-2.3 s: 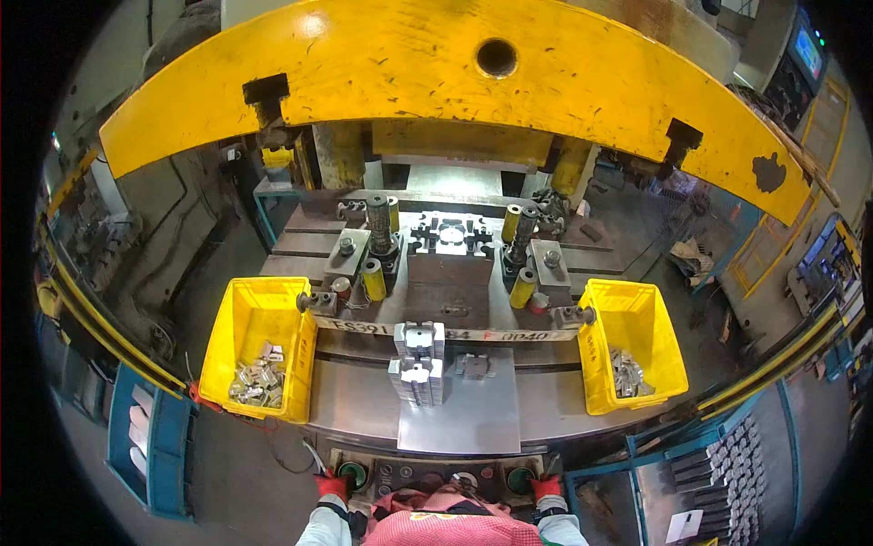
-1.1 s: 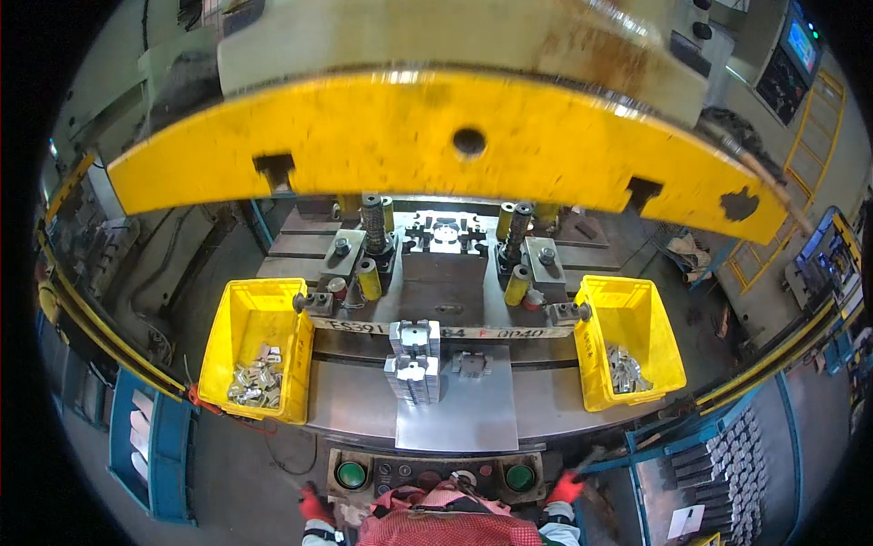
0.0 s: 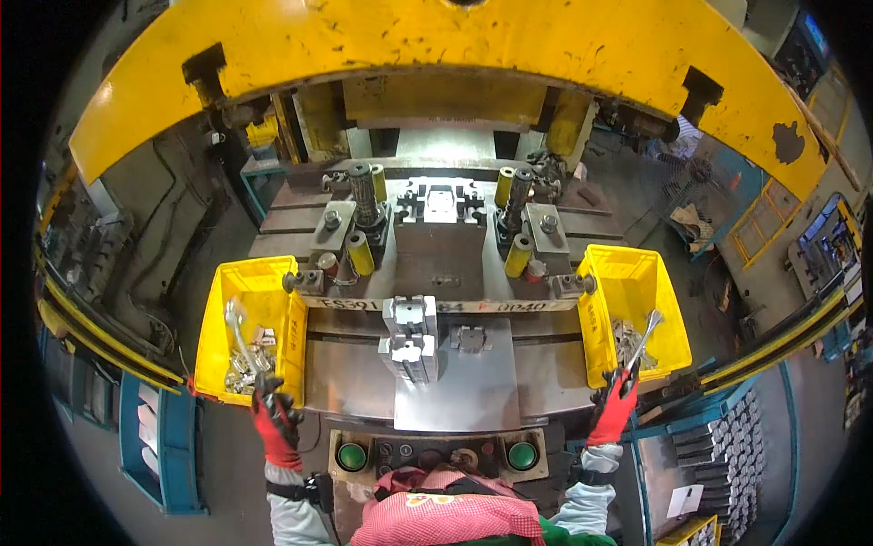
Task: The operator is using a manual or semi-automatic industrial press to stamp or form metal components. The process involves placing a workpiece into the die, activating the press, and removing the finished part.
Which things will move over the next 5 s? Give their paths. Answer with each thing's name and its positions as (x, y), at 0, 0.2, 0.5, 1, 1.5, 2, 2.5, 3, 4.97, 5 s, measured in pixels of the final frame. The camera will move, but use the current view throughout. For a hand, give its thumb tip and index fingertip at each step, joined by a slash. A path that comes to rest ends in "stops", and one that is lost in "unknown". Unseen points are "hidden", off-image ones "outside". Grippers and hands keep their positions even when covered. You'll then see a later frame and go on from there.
metal magnetic pickup wand: (243, 341) (253, 383) (282, 361) (271, 429) (313, 461) (311, 458) (310, 456) (317, 455) (283, 350) (278, 354)
metal magnetic pickup wand: (642, 344) (567, 348) (496, 348) (481, 249) (585, 299) (547, 459) (551, 454) (556, 451) (492, 334) (493, 339)
flat metal blank: (471, 339) (471, 339) (478, 330) (470, 237) (453, 237) (453, 237) (453, 237) hidden hidden hidden
flat metal blank: hidden hidden hidden hidden (475, 365) (475, 365) (475, 365) (475, 365) (478, 318) (475, 319)
left hand: (269, 389)/(275, 383) (262, 414)/(279, 410) (300, 409)/(309, 401) (301, 458)/(299, 454) (333, 475)/(329, 475) (343, 474)/(310, 470) (344, 473)/(309, 470) (352, 470)/(317, 469) (308, 403)/(309, 388) (310, 408)/(308, 392)
right hand: (620, 373)/(621, 369) (563, 388)/(576, 380) (499, 382)/(500, 370) (478, 275)/(481, 272) (559, 352)/(577, 330) (523, 476)/(561, 471) (523, 475)/(560, 465) (529, 471)/(562, 463) (499, 375)/(500, 361) (498, 376)/(500, 363)

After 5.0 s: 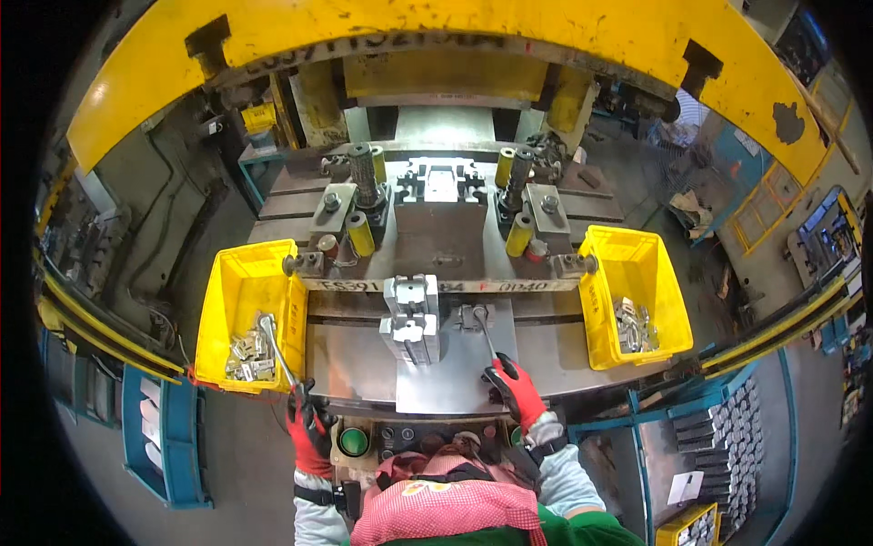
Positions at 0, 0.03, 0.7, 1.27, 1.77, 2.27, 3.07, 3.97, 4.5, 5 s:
metal magnetic pickup wand: (278, 352) (273, 356) (252, 445) (325, 474) (322, 474) (322, 469) (221, 438) (278, 367) (274, 413) (256, 446)
metal magnetic pickup wand: (487, 334) (488, 338) (473, 254) (623, 455) (557, 470) (560, 471) (663, 414) (641, 377) (503, 383) (475, 250)
flat metal blank: (473, 318) (470, 319) (465, 239) (455, 240) (455, 240) (455, 240) (455, 240) hidden hidden hidden
flat metal blank: hidden hidden hidden (479, 373) (479, 373) (479, 373) (479, 373) (479, 373) (485, 363) (461, 235)
left hand: (304, 405)/(305, 390) (306, 411)/(304, 394) (291, 468)/(287, 463) (347, 484)/(326, 484) (354, 484)/(326, 485) (354, 481)/(329, 481) (260, 461)/(256, 454) (294, 413)/(304, 406) (298, 451)/(309, 443) (279, 473)/(285, 469)
right hand: (494, 375)/(496, 361) (494, 376)/(495, 363) (478, 277)/(479, 274) (593, 463)/(619, 464) (532, 487)/(570, 481) (532, 487)/(569, 482) (629, 429)/(633, 426) (619, 409)/(620, 402) (511, 418)/(511, 405) (468, 280)/(471, 276)

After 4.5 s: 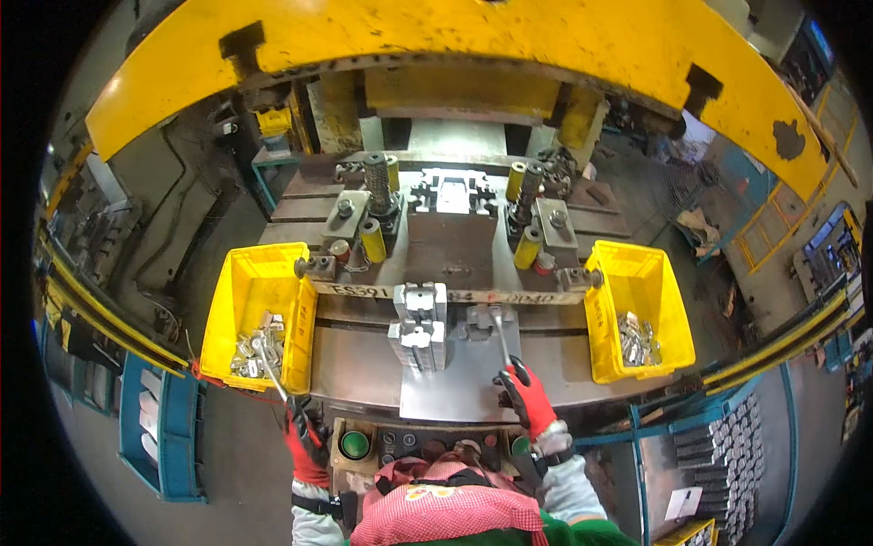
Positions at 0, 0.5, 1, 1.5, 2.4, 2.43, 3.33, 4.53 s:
metal magnetic pickup wand: (271, 371) (255, 407) (282, 421) (291, 432) (319, 432) (323, 432) (327, 431) (220, 368)
metal magnetic pickup wand: (502, 339) (474, 200) (470, 200) (468, 203) (592, 277) (616, 301) (563, 436) (670, 357)
flat metal blank: (486, 318) (461, 187) (459, 188) stops
left hand: (294, 409)/(306, 401) (277, 435)/(285, 430) (304, 441)/(309, 442) (311, 445)/(316, 450) (339, 443)/(324, 447) (342, 442)/(322, 447) (357, 443)/(327, 444) (256, 399)/(251, 388)
right hand: (510, 375)/(510, 362) (466, 230)/(470, 227) (463, 228)/(472, 224) (461, 234)/(469, 230) (560, 325)/(587, 301) (579, 343)/(609, 321) (535, 452)/(571, 451) (636, 380)/(647, 378)

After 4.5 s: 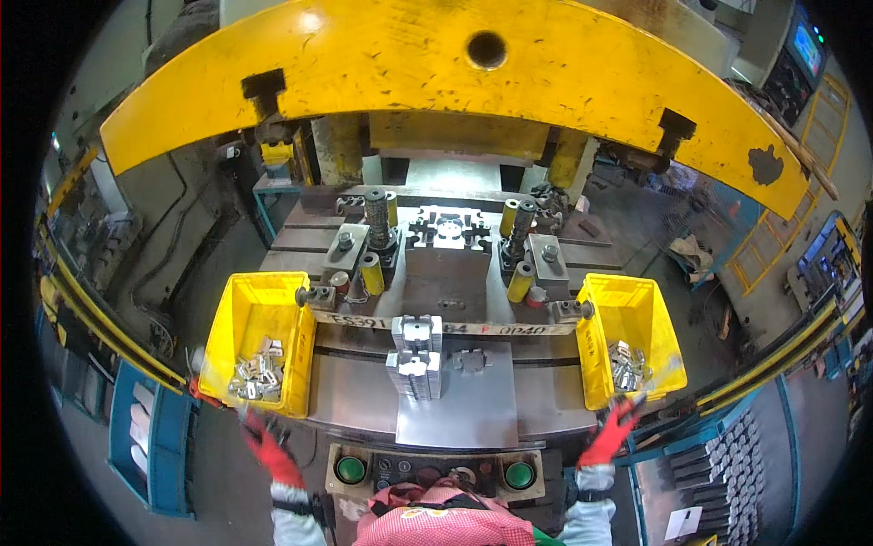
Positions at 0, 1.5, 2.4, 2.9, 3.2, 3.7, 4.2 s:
metal magnetic pickup wand: (221, 388) (263, 394) (308, 457) (319, 452) (317, 450) (316, 449) (266, 487)
metal magnetic pickup wand: (657, 379) (496, 365) (588, 320) (553, 457) (553, 460) (554, 460) (603, 459)
flat metal blank: (471, 360) (477, 345) (445, 229) stops
left hand: (255, 419)/(251, 409) (297, 438)/(296, 425) (330, 474)/(324, 475) (351, 468)/(316, 465) (349, 469)/(313, 464) (351, 468)/(316, 460) (286, 492)/(290, 488)
right hand: (625, 402)/(636, 400) (505, 401)/(504, 389) (558, 360)/(584, 340) (526, 475)/(553, 469) (527, 476)/(557, 471) (525, 474)/(557, 472) (592, 466)/(582, 470)

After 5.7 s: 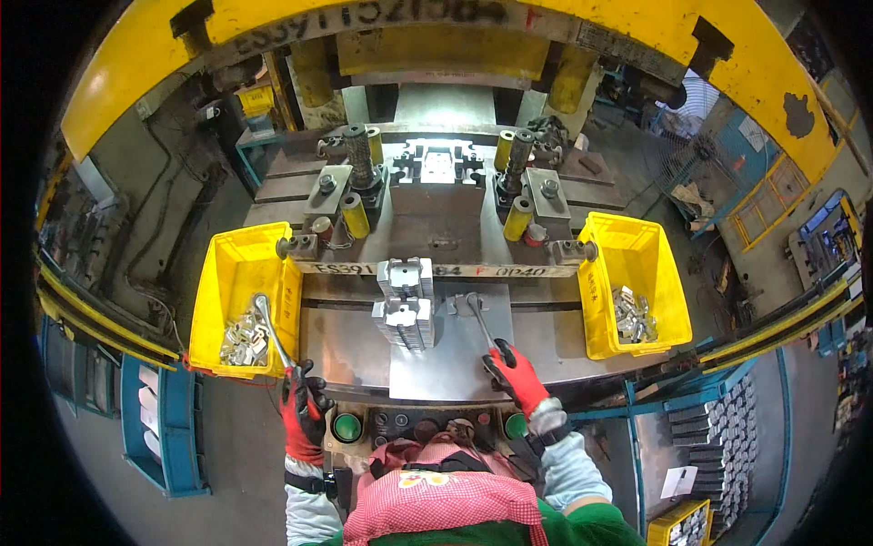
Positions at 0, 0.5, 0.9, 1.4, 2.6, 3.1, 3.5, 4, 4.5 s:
metal magnetic pickup wand: (273, 332) (240, 381) (259, 408) (322, 419) (311, 411) (257, 449) (379, 201) (283, 245) (255, 356)
metal magnetic pickup wand: (482, 324) (479, 202) (456, 173) (638, 390) (549, 408) (633, 406) (492, 193) (606, 233) (480, 335)
flat metal blank: (465, 304) (464, 174) (446, 160) (438, 163) (438, 163) (438, 163) (438, 163) hidden hidden
left hand: (300, 382)/(306, 370) (277, 413)/(280, 407) (288, 428)/(291, 428) (344, 431)/(320, 435) (345, 426)/(314, 423) (276, 450)/(281, 445) (378, 244)/(385, 235) (300, 297)/(305, 280) (278, 396)/(289, 386)
right hand: (492, 360)/(493, 350) (481, 249)/(480, 238) (457, 202)/(459, 198) (608, 397)/(624, 398) (523, 423)/(551, 418) (613, 410)/(613, 410) (498, 238)/(502, 215) (589, 283)/(581, 279) (501, 371)/(504, 351)

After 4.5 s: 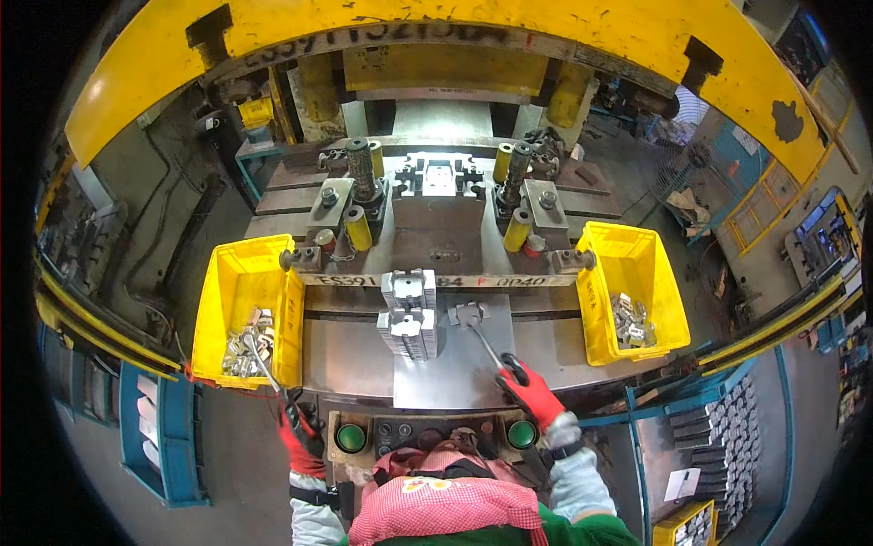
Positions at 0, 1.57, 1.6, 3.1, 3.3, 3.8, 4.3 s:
metal magnetic pickup wand: (262, 364) (319, 433) (320, 432) (271, 450) (222, 378) (425, 184) (234, 369)
metal magnetic pickup wand: (486, 344) (574, 417) (567, 415) (621, 421) (664, 341) (462, 182) (642, 332)
flat metal blank: (468, 314) (441, 176) (441, 176) (441, 176) (441, 176) hidden hidden
left hand: (285, 404)/(295, 395) (351, 441)/(332, 445) (350, 443)/(331, 446) (291, 455)/(299, 457) (257, 408)/(258, 396) (421, 196)/(427, 200) (251, 408)/(259, 395)
right hand: (506, 379)/(509, 360) (559, 432)/(586, 427) (545, 434)/(573, 426) (600, 428)/(601, 428) (635, 365)/(639, 358) (463, 206)/(465, 199) (623, 363)/(633, 353)

